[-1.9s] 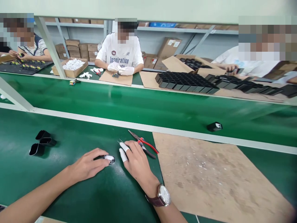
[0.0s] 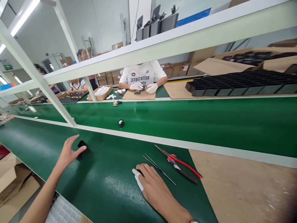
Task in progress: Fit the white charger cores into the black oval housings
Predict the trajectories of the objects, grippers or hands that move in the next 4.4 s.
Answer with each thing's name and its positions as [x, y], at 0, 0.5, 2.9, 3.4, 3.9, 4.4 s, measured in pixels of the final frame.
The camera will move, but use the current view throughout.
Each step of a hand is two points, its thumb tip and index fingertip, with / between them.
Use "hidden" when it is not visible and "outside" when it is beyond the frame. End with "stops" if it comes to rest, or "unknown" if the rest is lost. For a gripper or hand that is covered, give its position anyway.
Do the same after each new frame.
black oval housing: [84, 151] [84, 145] [123, 155] [123, 155] [122, 156] [121, 157]
white charger core: [70, 119] [70, 119] [70, 119] [109, 121] [150, 165] [139, 155]
left hand: [84, 146]/[79, 136] [89, 146]/[87, 143] [106, 125]/[106, 118] [111, 122]/[109, 118] [136, 165]/[137, 148] [127, 164]/[128, 147]
right hand: [146, 181]/[136, 178] [143, 178]/[135, 177] [149, 178]/[138, 170] [145, 172]/[138, 165] [149, 170]/[146, 161] [148, 165]/[146, 158]

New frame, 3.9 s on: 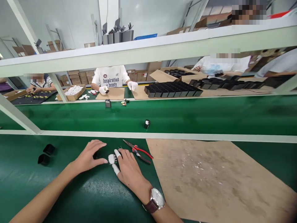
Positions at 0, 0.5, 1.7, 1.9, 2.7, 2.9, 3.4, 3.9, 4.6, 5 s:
black oval housing: [95, 156] [94, 157] [99, 161] [99, 161] [100, 163] [100, 163] [102, 167] [101, 166] [99, 156] [103, 153]
white charger core: [112, 159] [109, 155] [98, 157] [96, 158] [97, 159] [98, 160] [98, 160] [99, 162] hidden hidden
left hand: [106, 161]/[107, 146] [99, 163]/[100, 146] [100, 168]/[100, 148] [100, 166]/[100, 148] [101, 167]/[102, 150] [101, 167]/[103, 151] [101, 173]/[104, 153] [101, 171]/[104, 172] [97, 153]/[97, 157] [101, 149]/[97, 153]
right hand: [118, 163]/[115, 156] [117, 159]/[115, 153] [112, 164]/[105, 155] [109, 167]/[103, 155] [110, 167]/[102, 156] [111, 168]/[103, 156] [106, 170]/[102, 167] [108, 170]/[103, 164] [113, 161]/[109, 154] [113, 166]/[108, 162]

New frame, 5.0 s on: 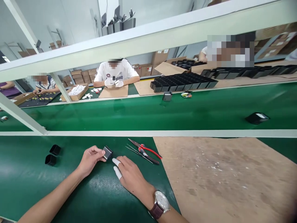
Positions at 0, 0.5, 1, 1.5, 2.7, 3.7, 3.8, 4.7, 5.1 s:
black oval housing: [107, 154] [100, 128] [110, 157] [118, 173] [90, 123] [114, 122] stops
black oval housing: [55, 150] [55, 150] [55, 150] [55, 150] [55, 150] [89, 156] [89, 159] [93, 163] [95, 165]
white charger core: hidden hidden [110, 154] hidden hidden [114, 121] stops
white charger core: [48, 132] [48, 132] [48, 132] [48, 132] [48, 132] [48, 132] [48, 132] [111, 154] [94, 159]
left hand: [105, 150]/[102, 153] [99, 128]/[98, 128] [109, 159]/[109, 158] [113, 164]/[114, 168] [94, 123]/[94, 122] [92, 158]/[92, 156] [94, 151]/[92, 149] [99, 162]/[103, 143] [104, 175]/[104, 153]
right hand: [118, 166]/[113, 163] [119, 166]/[113, 160] [116, 165]/[115, 150] [109, 173]/[113, 154] [117, 166]/[114, 154] [116, 166]/[113, 157] [116, 166]/[113, 157] [118, 162]/[115, 152] [116, 165]/[111, 157]

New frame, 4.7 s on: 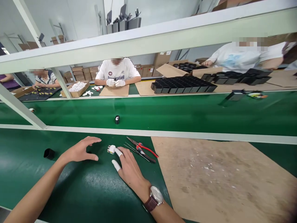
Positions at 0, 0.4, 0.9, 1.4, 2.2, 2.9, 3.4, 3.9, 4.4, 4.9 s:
metal tweezers: [137, 152] [137, 152] [137, 152] [137, 152] [137, 152] [137, 152] [125, 153] [112, 161] [111, 164] [112, 165]
black oval housing: [92, 159] [94, 160] [100, 160] [101, 162] [101, 163] [102, 164] [103, 163] [105, 165] [102, 167] [103, 167]
white charger core: [111, 149] [97, 153] [76, 141] [78, 146] [81, 150] [86, 152] [79, 154] [77, 150] [67, 149] [64, 152]
left hand: [98, 158]/[102, 140] [102, 170]/[102, 150] [102, 170]/[102, 154] [104, 171]/[104, 157] [104, 167]/[106, 155] [106, 170]/[108, 158] [104, 169]/[105, 159] [105, 170]/[103, 162] [107, 172]/[106, 164] [106, 172]/[106, 164]
right hand: [116, 159]/[113, 149] [114, 162]/[109, 153] [114, 161]/[110, 153] [112, 163]/[109, 153] [110, 166]/[105, 163] [107, 172]/[102, 166] [132, 157]/[124, 152] [118, 164]/[117, 172] [115, 166]/[112, 170] [118, 166]/[114, 171]

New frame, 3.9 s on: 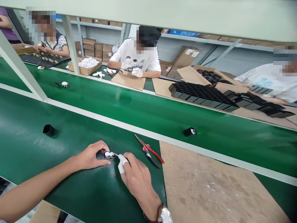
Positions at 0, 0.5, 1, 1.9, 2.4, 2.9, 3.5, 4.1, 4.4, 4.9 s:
black oval housing: [109, 157] [105, 158] stops
white charger core: [109, 154] [107, 157] [105, 158] [103, 158] stops
right hand: [125, 162]/[123, 168] [122, 162]/[117, 165] [125, 163]/[120, 167] [125, 164]/[120, 170] [124, 162]/[118, 166] [122, 162]/[118, 168] [123, 161]/[120, 168] [127, 164]/[123, 171] [121, 163]/[118, 170] [124, 164]/[117, 165]

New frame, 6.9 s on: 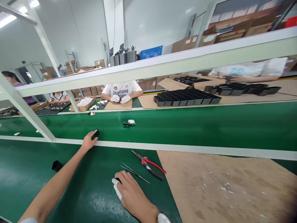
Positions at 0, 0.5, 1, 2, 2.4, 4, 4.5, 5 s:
black oval housing: [95, 134] [107, 140] stops
black oval housing: [57, 166] [57, 166] [100, 160] [104, 164] [105, 164] [106, 169] stops
white charger core: [105, 146] [106, 139] stops
white charger core: [38, 131] [38, 131] [38, 131] [38, 131] [38, 131] [38, 131] [38, 131] [75, 130]
left hand: [98, 137]/[98, 131] [60, 166]/[59, 153] [103, 165]/[105, 153] [107, 170]/[107, 153] [107, 169]/[108, 152] [115, 182]/[111, 160] [90, 143]/[88, 139] [81, 132]/[78, 130]
right hand: [123, 190]/[117, 187] [122, 189]/[113, 187] [119, 183]/[114, 186] [119, 187]/[115, 189] [124, 191]/[115, 190] unknown

